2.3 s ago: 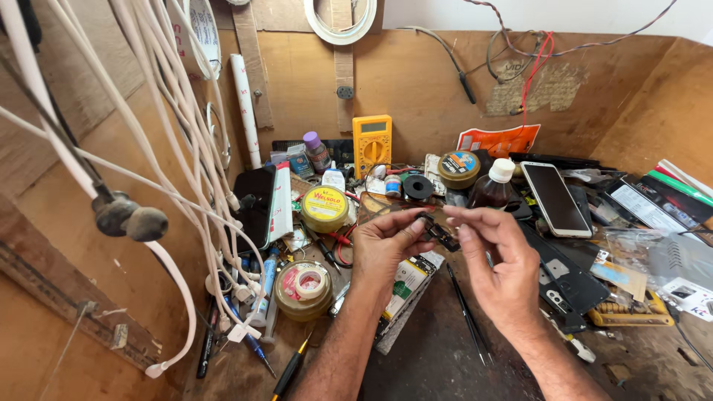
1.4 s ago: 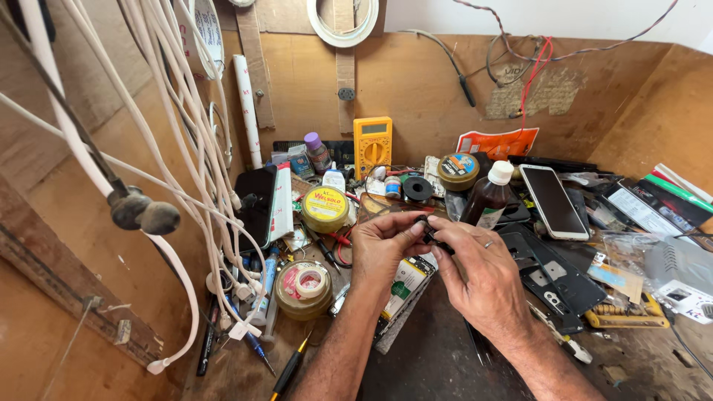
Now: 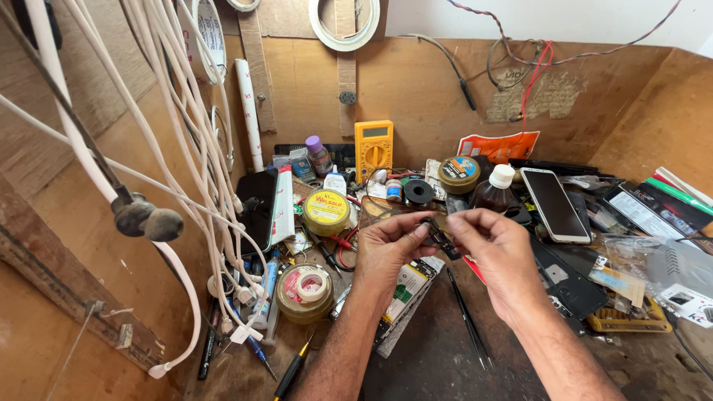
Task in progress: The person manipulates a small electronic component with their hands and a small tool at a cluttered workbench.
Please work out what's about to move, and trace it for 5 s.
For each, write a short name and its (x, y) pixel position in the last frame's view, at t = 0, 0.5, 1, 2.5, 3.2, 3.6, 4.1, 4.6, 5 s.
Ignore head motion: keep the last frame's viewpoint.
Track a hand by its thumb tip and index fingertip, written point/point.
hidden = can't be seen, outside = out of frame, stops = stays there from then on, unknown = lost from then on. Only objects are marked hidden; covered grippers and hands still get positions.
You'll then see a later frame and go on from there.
small black circuit board: (441, 239) (442, 242) (441, 242) (437, 240) (430, 235) (427, 237) (428, 234) (437, 238) (438, 240)
right hand: (456, 222)/(449, 223) (445, 223)/(436, 228) (446, 223)/(437, 230) (439, 225)/(442, 230) (438, 227)/(441, 219) (433, 227)/(435, 221) (438, 233)/(446, 213) (448, 228)/(446, 222) (444, 226)/(439, 230)

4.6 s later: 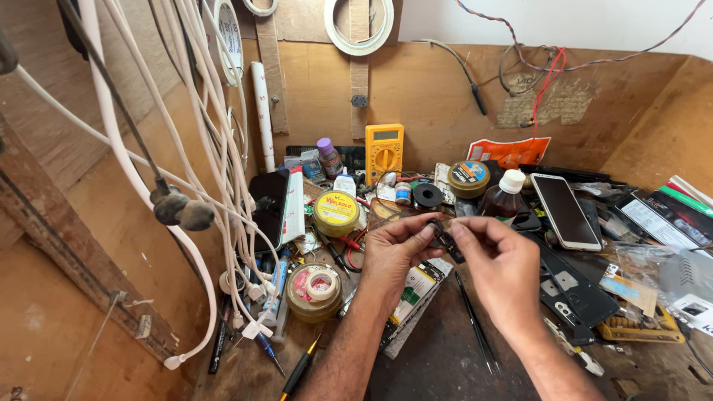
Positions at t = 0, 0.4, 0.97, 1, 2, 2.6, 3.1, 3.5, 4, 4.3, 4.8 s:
small black circuit board: (447, 241) (448, 243) (449, 244) (449, 245) (447, 244) (446, 237) (434, 228) (439, 227) (446, 233) (439, 224) (449, 225)
left hand: (429, 228)/(435, 216) (434, 230)/(440, 217) (436, 232)/(442, 218) (436, 231)/(442, 218) (434, 231)/(439, 219) (430, 226)/(435, 213) (429, 225)/(432, 211) (428, 225)/(433, 212) (429, 225)/(433, 210) (425, 221)/(428, 206) (420, 210)/(419, 197)
right hand: (457, 231)/(455, 226) (454, 229)/(449, 233) (457, 227)/(447, 232) (457, 227)/(447, 232) (450, 227)/(449, 233) (464, 225)/(461, 218) (440, 239)/(440, 216) (442, 239)/(449, 214) (460, 222)/(460, 215) (456, 236)/(461, 222) (466, 238)/(471, 227)

